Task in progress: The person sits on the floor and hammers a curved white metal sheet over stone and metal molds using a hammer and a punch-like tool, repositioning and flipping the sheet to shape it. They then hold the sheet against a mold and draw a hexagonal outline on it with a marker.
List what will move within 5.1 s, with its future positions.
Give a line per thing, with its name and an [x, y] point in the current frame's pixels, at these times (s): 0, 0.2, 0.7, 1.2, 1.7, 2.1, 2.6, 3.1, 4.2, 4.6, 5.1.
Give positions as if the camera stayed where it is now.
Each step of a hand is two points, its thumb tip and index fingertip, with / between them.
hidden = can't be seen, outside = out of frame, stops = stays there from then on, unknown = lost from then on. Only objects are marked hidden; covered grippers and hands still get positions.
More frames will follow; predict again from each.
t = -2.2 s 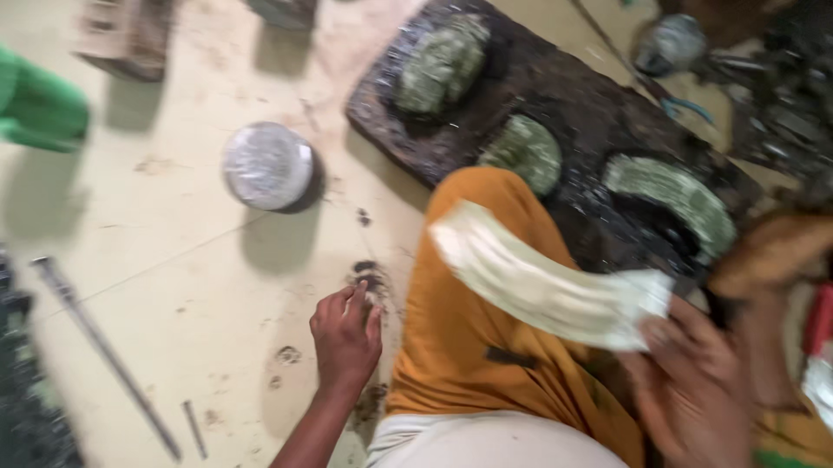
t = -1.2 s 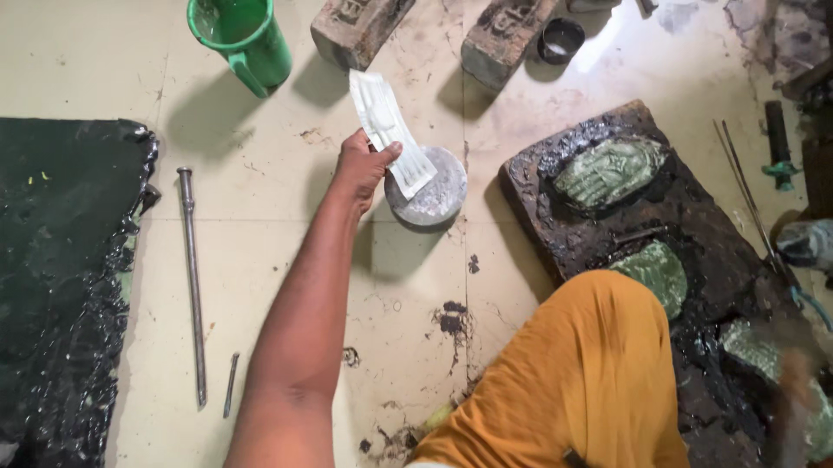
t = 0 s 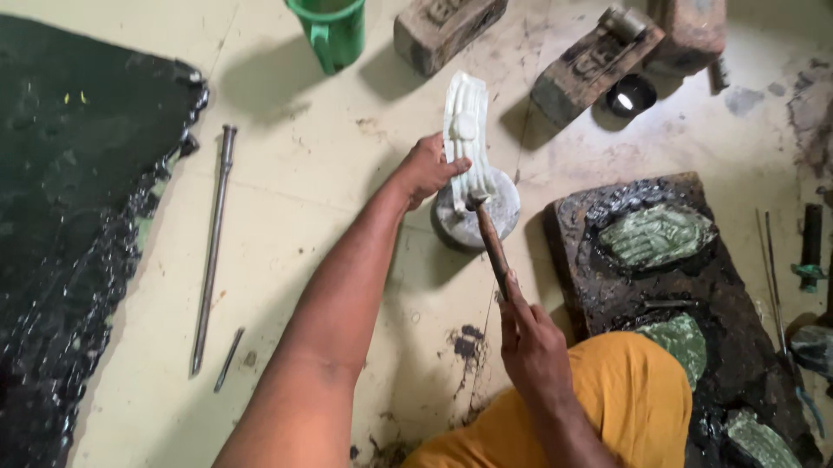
curved white embossed metal sheet: [465, 138] [469, 139] [475, 140] [475, 139] [477, 139] [478, 139] [479, 137] [479, 135] [424, 229] [423, 242] [418, 242]
small wooden-handled hammer: [498, 260] [494, 267] [501, 259] [505, 258] [528, 252] [520, 259] [525, 257] [508, 254] [582, 256] [516, 251] [514, 244]
left hand: [470, 163]/[474, 147] [472, 163]/[476, 147] [474, 165]/[478, 149] [475, 165]/[477, 150] [476, 164]/[477, 154] [478, 163]/[476, 152] [477, 162]/[478, 149] [476, 162]/[475, 150] [407, 248]/[417, 226] [424, 267]/[411, 211] [419, 264]/[407, 211]
right hand: [504, 312]/[511, 274] [502, 314]/[507, 276] [508, 312]/[515, 275] [509, 312]/[516, 278] [520, 306]/[534, 272] [521, 307]/[533, 272] [521, 304]/[533, 270] [508, 308]/[516, 272] [551, 308]/[582, 279] [510, 302]/[524, 267] [506, 295]/[518, 259]

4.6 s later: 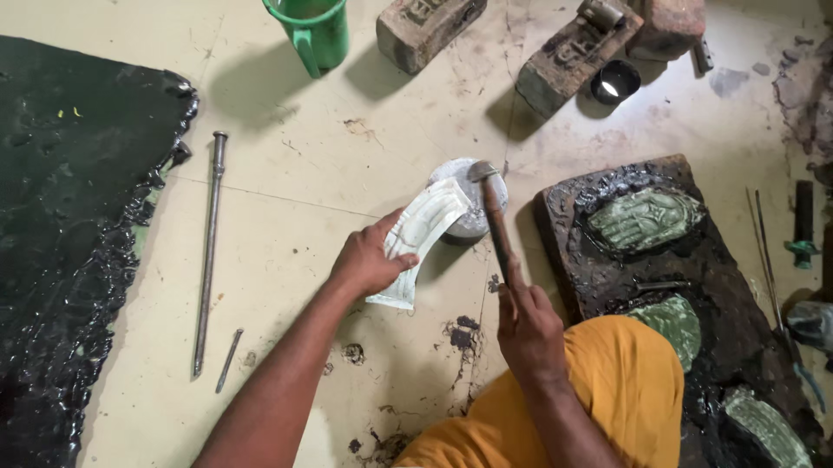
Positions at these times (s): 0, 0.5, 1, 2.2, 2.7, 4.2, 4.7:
curved white embossed metal sheet: [414, 237] [410, 237] [404, 230] [409, 241] [429, 222] [829, 454] [756, 462]
small wooden-handled hammer: [502, 239] [501, 234] [493, 250] [506, 238] [492, 246] [506, 260] [506, 260]
left hand: [416, 261]/[401, 207] [412, 259]/[398, 207] [407, 253]/[394, 202] [405, 256]/[397, 224] [410, 255]/[412, 231] [761, 417]/[784, 419] [746, 445]/[781, 435]
right hand: [502, 291]/[514, 256] [499, 284]/[508, 249] [497, 298]/[505, 263] [505, 290]/[515, 256] [496, 311]/[504, 264] outside outside

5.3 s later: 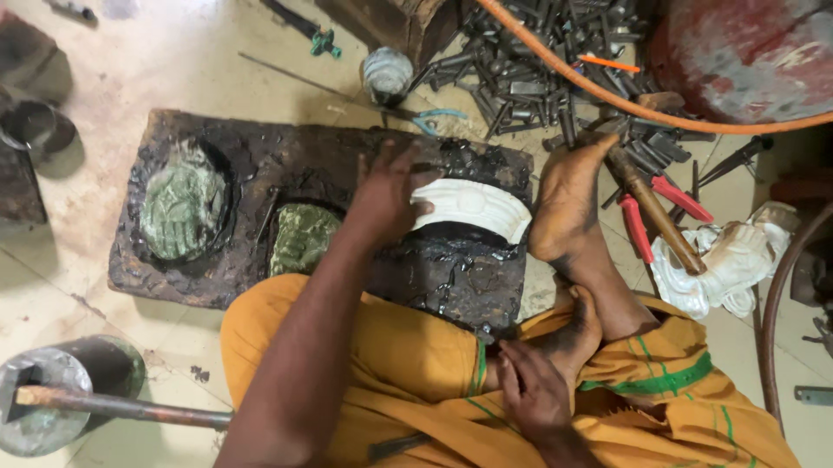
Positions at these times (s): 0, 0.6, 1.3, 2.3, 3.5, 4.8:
curved white embossed metal sheet: [469, 204] [451, 204] [454, 197] [466, 204] [462, 205] [474, 207]
left hand: [436, 220]/[442, 174] [396, 179]/[401, 141] [392, 190]/[400, 153] [398, 193]/[405, 151] [396, 204]/[414, 159] [431, 235]/[443, 176]
right hand: [506, 357]/[507, 339] [465, 211]/[466, 197] [459, 208]/[467, 189] [526, 334]/[530, 322] [522, 335]/[525, 323] [521, 335]/[522, 322]

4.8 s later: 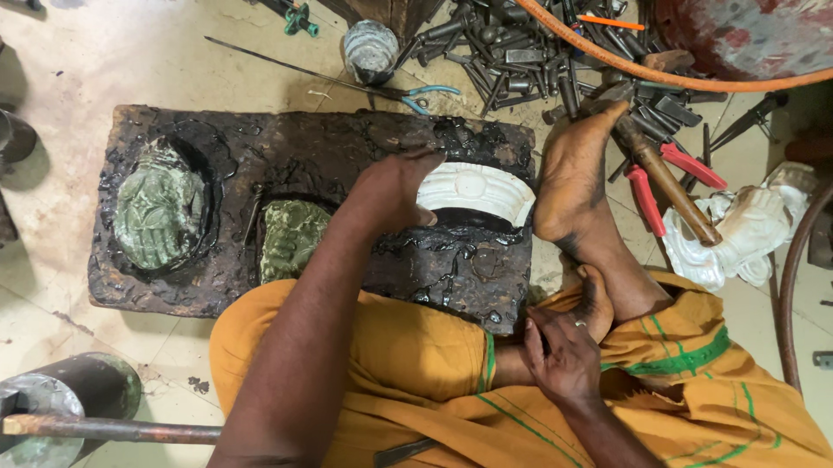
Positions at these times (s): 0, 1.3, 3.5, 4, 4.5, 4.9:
curved white embossed metal sheet: [474, 190] [474, 189] [487, 290] [492, 296] [500, 329] [532, 346]
right hand: [531, 322]/[532, 308] [530, 323]/[532, 310] [533, 333]/[518, 322] [540, 337]/[526, 323] [575, 354]/[559, 340] [604, 329]/[595, 313]

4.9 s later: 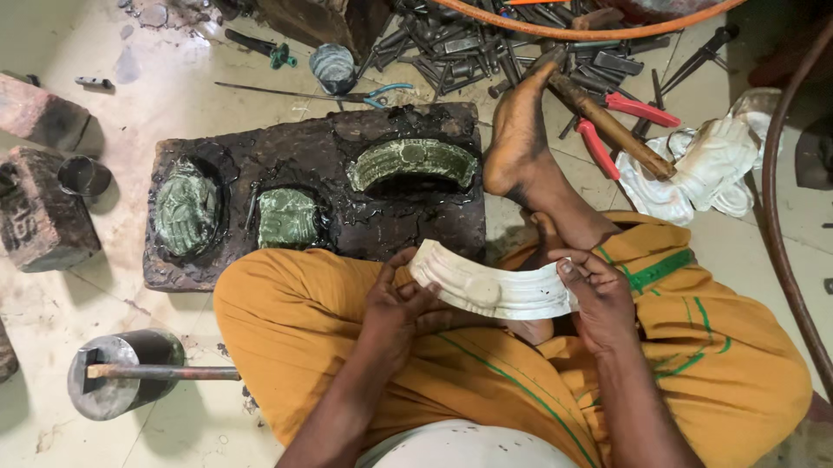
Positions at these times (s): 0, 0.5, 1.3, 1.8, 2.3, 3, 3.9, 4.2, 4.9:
curved white embossed metal sheet: [492, 290] [496, 306] [508, 308] [508, 306] [509, 300] [509, 275] [478, 296] [482, 307] [402, 311]
left hand: [429, 284]/[414, 256] [430, 278]/[438, 286] [436, 289]/[447, 303] [434, 291]/[444, 294] [435, 294]/[447, 290] [417, 273]/[405, 238] [450, 307]/[471, 259] [454, 316]/[471, 265] [390, 296]/[389, 277]
right hand: [561, 268]/[554, 256] [569, 267]/[557, 255] [577, 264]/[568, 254] [577, 264]/[568, 251] [579, 264]/[570, 248] [585, 299]/[587, 279] [524, 310]/[515, 298] [514, 318]/[509, 305] [457, 333]/[451, 314]

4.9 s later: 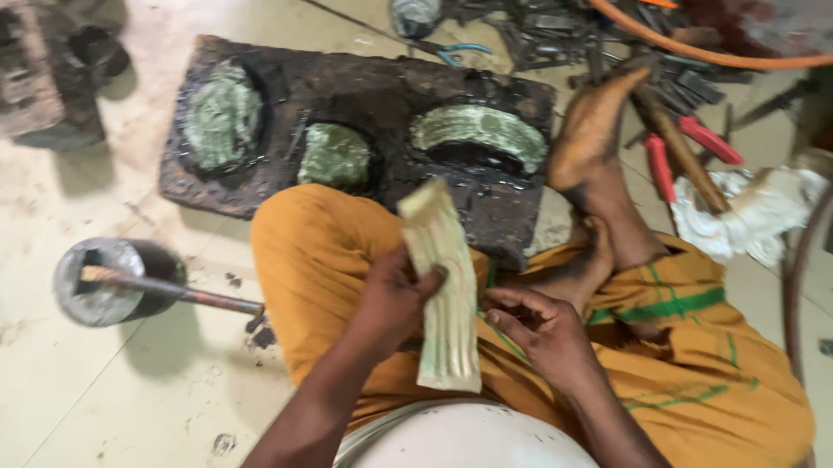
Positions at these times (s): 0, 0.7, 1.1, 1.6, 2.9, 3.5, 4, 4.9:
curved white embossed metal sheet: [445, 283] [275, 271] [283, 287] [364, 293] [314, 273] [152, 231] [154, 235] [168, 241]
small wooden-handled hammer: [167, 289] [167, 289] [167, 289] [167, 289] [445, 193] [276, 244] [258, 252] [254, 248]
left hand: [440, 265]/[441, 247] [270, 254]/[266, 262] [277, 276]/[278, 281] [230, 291]/[213, 298] [260, 266]/[239, 243] [117, 225]/[79, 218] [109, 224]/[80, 206] [110, 208]/[92, 202]
right hand: [494, 317]/[489, 297] [424, 364]/[416, 349] [518, 316]/[512, 302] [541, 281]/[526, 275] [444, 238]/[438, 202] [217, 270]/[212, 226] [197, 276]/[175, 241] [199, 272]/[171, 240]

